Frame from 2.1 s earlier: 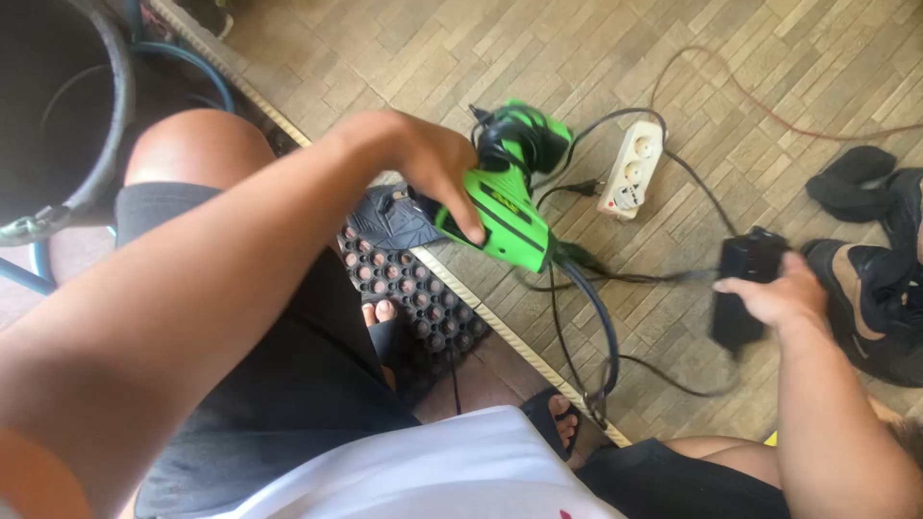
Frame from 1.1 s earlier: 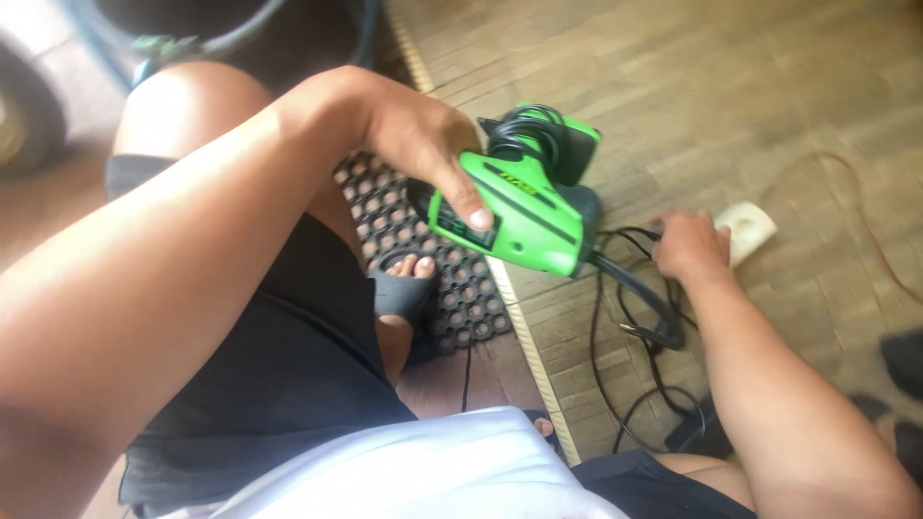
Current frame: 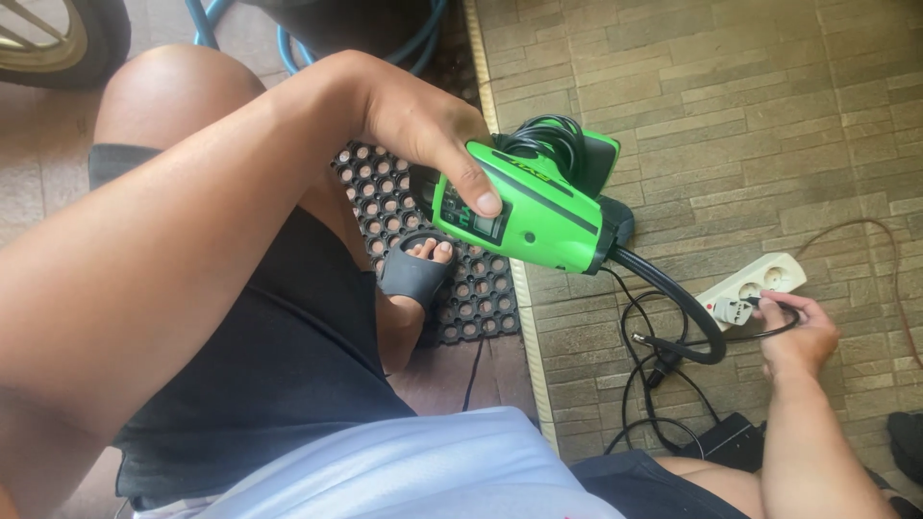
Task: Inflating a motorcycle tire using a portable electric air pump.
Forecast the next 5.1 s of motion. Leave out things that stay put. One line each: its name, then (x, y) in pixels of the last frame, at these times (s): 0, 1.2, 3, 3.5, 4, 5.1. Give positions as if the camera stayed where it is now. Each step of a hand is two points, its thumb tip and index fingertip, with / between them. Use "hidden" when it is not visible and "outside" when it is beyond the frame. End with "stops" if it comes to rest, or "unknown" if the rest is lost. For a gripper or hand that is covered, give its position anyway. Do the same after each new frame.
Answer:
green portable electric air pump: (528, 196) (552, 232) (773, 242) hidden hidden hidden
black mains plug with lead: (764, 304) (778, 312) hidden (693, 290) stops
long black pump power cord: (548, 141) (571, 171) (596, 300) (708, 218) (685, 330) outside
left hand: (494, 212)/(477, 179) (528, 252)/(506, 219) (644, 143)/(619, 146) (704, 216)/(646, 338) (510, 350)/(502, 340) (461, 496)/(462, 486)
right hand: (763, 299)/(771, 294) (756, 307)/(769, 310) (697, 282)/(744, 171) unknown

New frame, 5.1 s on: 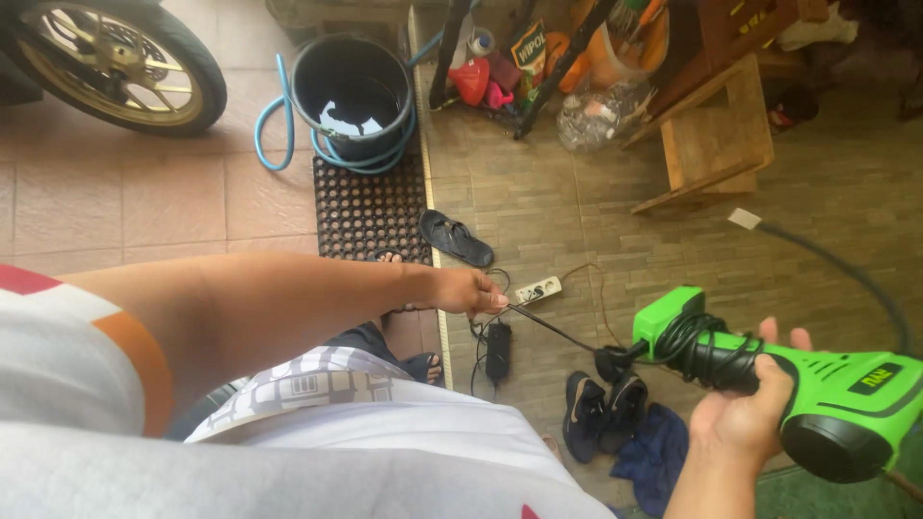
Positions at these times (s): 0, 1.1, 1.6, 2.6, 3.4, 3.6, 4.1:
green portable electric air pump: (786, 382) (764, 344) (711, 360) (794, 381) (839, 356) (876, 384) (843, 365)
long black pump power cord: (562, 334) (636, 375) (597, 270) (666, 254) (635, 338) (662, 346) (690, 225)
left hand: (504, 299)/(490, 312) (600, 415)/(644, 382) (564, 229)/(551, 240) (543, 177)/(521, 210) (601, 354)/(608, 326) (627, 346)/(633, 357) (619, 183)/(599, 195)
right hand: (769, 365)/(817, 349) (816, 363)/(799, 316) (659, 347)/(721, 322) (759, 346)/(807, 354) (765, 327)/(842, 307) (803, 332)/(877, 336) (763, 338)/(839, 325)

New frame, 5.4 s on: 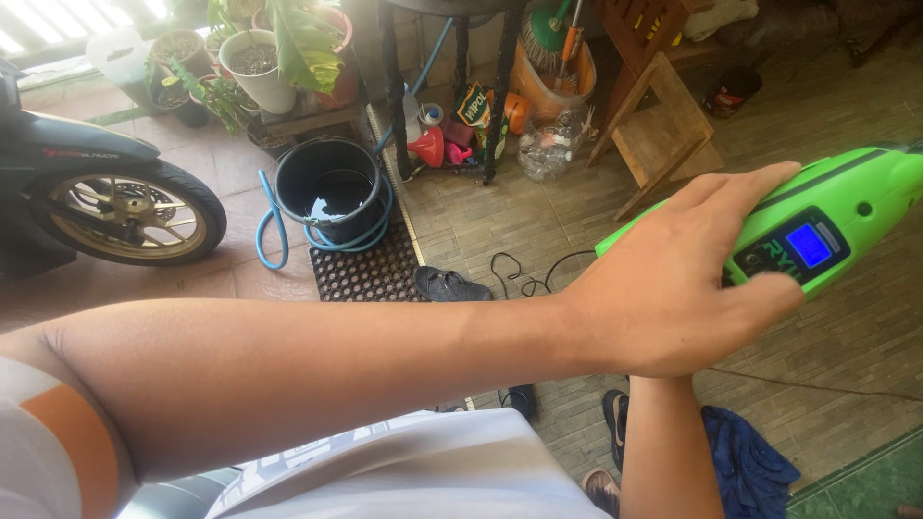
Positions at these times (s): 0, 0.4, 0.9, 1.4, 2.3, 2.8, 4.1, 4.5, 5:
green portable electric air pump: (786, 231) (793, 239) (790, 240) (790, 246) (780, 261) (774, 269) (708, 248) (517, 294) (46, 512)
long black pump power cord: (565, 259) (573, 267) (564, 262) (575, 269) (609, 255) (608, 255) hidden hidden hidden
left hand: (786, 287)/(778, 165) (770, 268)/(789, 172) (776, 276)/(796, 171) (779, 286)/(795, 181) (781, 291)/(792, 204) (775, 302)/(792, 214) (696, 299)/(694, 202) (459, 402)/(443, 274) outside
right hand: (721, 263)/(705, 224) (730, 264)/(714, 226) (716, 265)/(699, 227) (698, 252)/(685, 215) (629, 255)/(633, 231) (628, 253)/(635, 232) (570, 253)/(586, 234) (429, 302)/(454, 258) (52, 504)/(65, 436)

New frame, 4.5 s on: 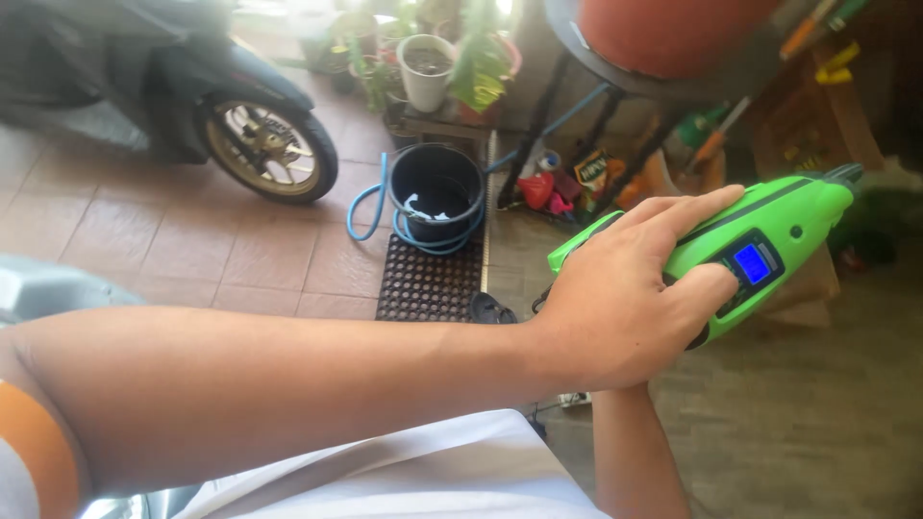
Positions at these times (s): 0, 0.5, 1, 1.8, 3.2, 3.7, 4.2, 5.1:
green portable electric air pump: (736, 252) (322, 222) (117, 166) (105, 84) (239, 168) (310, 203) (242, 215) (186, 235)
long black pump power cord: hidden hidden (65, 232) (46, 120) (117, 224) (202, 228) (196, 247) (184, 254)
left hand: (714, 278)/(721, 191) (214, 204)/(274, 168) (27, 172)/(85, 161) (27, 135)/(37, 140) (76, 207)/(102, 212) (148, 230)/(146, 229) (199, 252)/(207, 232) (164, 206)/(180, 201)
right hand: (604, 249)/(637, 227) (284, 234)/(319, 191) (75, 175)/(106, 133) (92, 105)/(86, 77) (220, 160)/(240, 146) (298, 181)/(308, 179) (226, 215)/(233, 204) (181, 259)/(176, 231)

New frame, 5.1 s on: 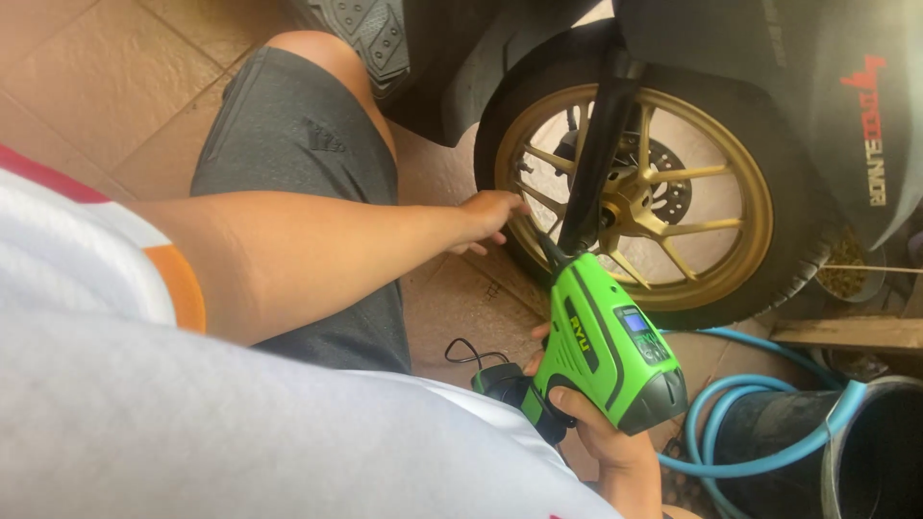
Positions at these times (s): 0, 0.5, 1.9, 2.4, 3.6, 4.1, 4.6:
green portable electric air pump: (598, 353) (534, 315) (469, 290) (477, 292) (484, 292) stops
small tire valve cap: hidden (535, 171) (553, 179) (549, 172) (551, 166) (543, 163) (544, 169)
left hand: (517, 207)/(529, 209) (535, 192)/(529, 233) (505, 256)/(496, 230) (511, 255)/(500, 229) stops
right hand: (554, 392)/(568, 314) (490, 352)/(503, 305) (569, 173)/(550, 186) (560, 166)/(551, 169) (547, 177)/(548, 185) (552, 161)/(538, 173) (558, 167)/(546, 177)

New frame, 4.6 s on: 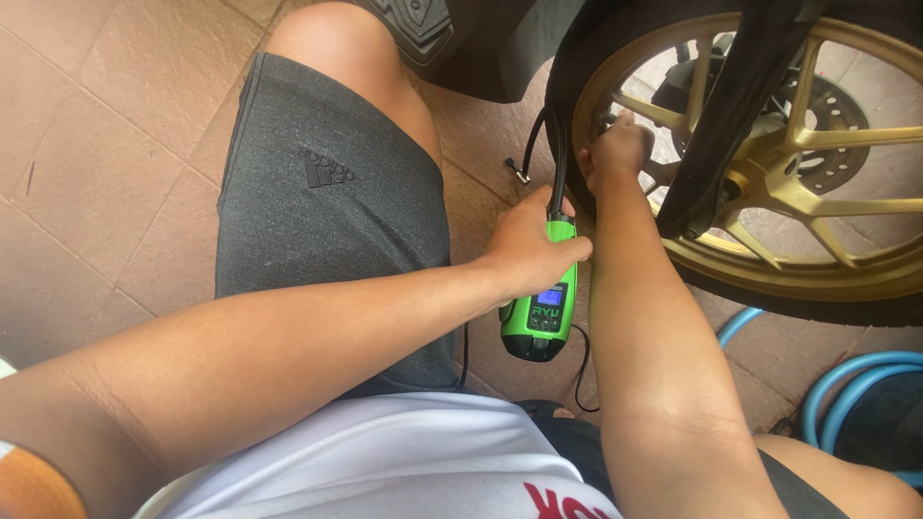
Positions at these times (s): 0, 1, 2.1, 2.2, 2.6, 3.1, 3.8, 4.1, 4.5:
green portable electric air pump: (544, 294) (543, 289) (543, 291) (541, 291) (542, 290) (539, 291) (525, 305) stops
small tire valve cap: (610, 120) (608, 121) (600, 119) (599, 119) (588, 132) (590, 135) (600, 130) (601, 126) (605, 123)
left hand: (580, 247)/(563, 216) (579, 244)/(560, 216) (579, 245)/(562, 217) (580, 244)/(563, 216) (580, 243)/(563, 217) (578, 246)/(560, 221) (564, 263)/(548, 234) stops
right hand: (628, 109)/(612, 123) (602, 126)/(617, 122) (611, 108)/(619, 118) (609, 112)/(615, 123) (594, 130)/(598, 125) (601, 126)/(591, 140) (607, 124)/(601, 135) (608, 132)/(611, 124) (613, 109)/(613, 125)

